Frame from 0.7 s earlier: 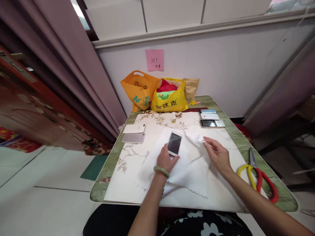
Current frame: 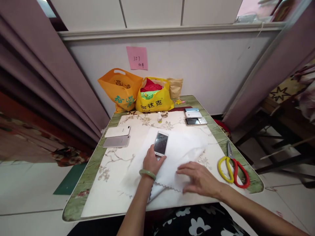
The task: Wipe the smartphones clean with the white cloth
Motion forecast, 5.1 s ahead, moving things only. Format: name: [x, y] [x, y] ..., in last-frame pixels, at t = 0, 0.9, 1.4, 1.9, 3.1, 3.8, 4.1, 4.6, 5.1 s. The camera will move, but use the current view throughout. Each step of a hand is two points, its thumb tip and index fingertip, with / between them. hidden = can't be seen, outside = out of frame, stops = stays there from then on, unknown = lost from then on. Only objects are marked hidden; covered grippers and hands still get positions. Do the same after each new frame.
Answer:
white cloth: [170, 167] [180, 174] [167, 183] [167, 179] [167, 175] [168, 179] [166, 172] [167, 179] [164, 172]
right hand: [185, 183]/[180, 168] [198, 140]/[204, 143] [160, 148]/[157, 148] [160, 151]/[156, 151] [159, 138]/[159, 137] [159, 145]/[160, 145] [162, 133]/[162, 134] [157, 152]/[156, 152] [156, 134]/[157, 135]

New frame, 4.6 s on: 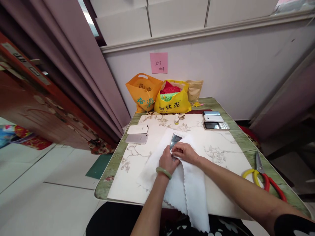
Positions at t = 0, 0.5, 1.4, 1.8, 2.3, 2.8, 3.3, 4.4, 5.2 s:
white cloth: [182, 180] [178, 172] [180, 177] [178, 170] [179, 174] [178, 176] [176, 165] [191, 162] [181, 170]
right hand: [173, 151]/[172, 151] [172, 134]/[173, 135] [177, 152]/[177, 153] [177, 135]/[178, 136] [183, 149]/[182, 151] [171, 151]/[170, 152] [177, 131]/[177, 132] [228, 140]/[228, 140] [172, 145]/[171, 147]

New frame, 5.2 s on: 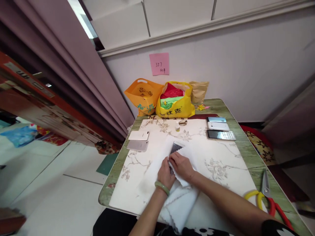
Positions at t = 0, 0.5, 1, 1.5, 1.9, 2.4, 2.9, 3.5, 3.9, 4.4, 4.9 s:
white smartphone with ring holder: [175, 151] [173, 157] [174, 155] [177, 157] [177, 158] [178, 156] [178, 158] [177, 160] [177, 156] [181, 159] [179, 161]
white cloth: [179, 187] [178, 183] [179, 184] [183, 183] [186, 188] [180, 185] [180, 185] [179, 185] [178, 184] [181, 184] [178, 186]
left hand: [172, 172]/[169, 157] [178, 171]/[170, 158] [172, 162]/[170, 160] [178, 175]/[179, 170] [186, 180]/[186, 179] [179, 160]/[182, 160] [176, 156]/[177, 158] stops
right hand: [171, 159]/[170, 160] [177, 145]/[177, 146] [196, 156]/[196, 157] [213, 153]/[213, 150] [187, 150]/[187, 152] [183, 151]/[183, 152] [182, 154]/[183, 154] [179, 159]/[180, 160] [184, 147]/[185, 149] [211, 153]/[209, 153] [184, 159]/[185, 161]

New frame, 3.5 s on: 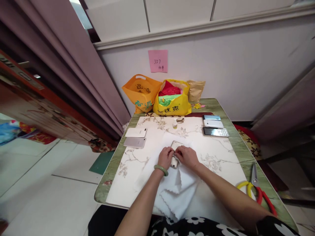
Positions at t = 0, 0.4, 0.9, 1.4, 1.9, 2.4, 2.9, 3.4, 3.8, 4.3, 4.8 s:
left hand: [173, 151]/[174, 154] [172, 153]/[174, 155] [172, 151]/[175, 153] [173, 152]/[174, 154] [172, 153]/[174, 154] [169, 152]/[175, 150] [172, 149]/[174, 151] [169, 155]/[171, 145] [169, 156]/[169, 145] [168, 156]/[169, 145] [166, 158]/[170, 146]
right hand: [176, 154]/[177, 155] [181, 143]/[182, 145] [208, 147]/[205, 147] [182, 153]/[182, 155] [179, 153]/[180, 155] [198, 152]/[198, 155] [196, 149]/[196, 152] [178, 156]/[177, 157] [177, 140]/[177, 141] [175, 163]/[173, 162] [179, 144]/[179, 145]

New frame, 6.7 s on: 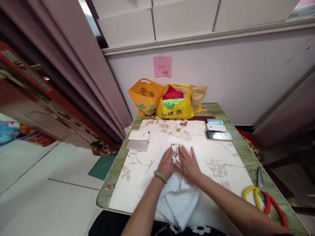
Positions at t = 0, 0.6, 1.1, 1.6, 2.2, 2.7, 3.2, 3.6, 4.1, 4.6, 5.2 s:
white cloth: [177, 187] [177, 186] [176, 185] [176, 185] [171, 186] [175, 180] [184, 184] [183, 183] [180, 185] [181, 184] [182, 183]
left hand: [172, 161]/[174, 149] [172, 161]/[174, 149] [172, 161]/[174, 149] [172, 159]/[174, 149] [169, 157]/[176, 150] [173, 157]/[175, 149] [182, 163]/[175, 151] [180, 166]/[176, 152] [180, 165]/[176, 152] [180, 165]/[178, 153] [181, 156]/[179, 157]
right hand: [175, 163]/[176, 151] [174, 169]/[180, 147] [175, 190]/[178, 162] [175, 168]/[180, 146] [173, 188]/[171, 163] [176, 165]/[178, 145] [196, 165]/[191, 158] [191, 169]/[189, 156] [182, 177]/[183, 154] [178, 170]/[180, 150] [196, 163]/[191, 154]

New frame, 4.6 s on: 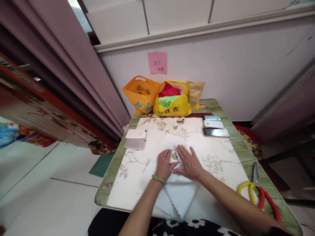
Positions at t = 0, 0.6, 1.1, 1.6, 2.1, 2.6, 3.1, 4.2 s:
left hand: [176, 163]/[174, 151] [177, 154]/[175, 155] [177, 159]/[172, 148] [176, 162]/[170, 146] [179, 169]/[170, 147] [180, 171]/[169, 147] [177, 168]/[169, 147] [179, 172]/[170, 146]
right hand: [174, 168]/[176, 148] [192, 161]/[187, 152] [179, 175]/[177, 154] [172, 170]/[171, 146] [175, 174]/[173, 148] [187, 190]/[180, 157] [172, 168]/[170, 145] [178, 179]/[177, 158]

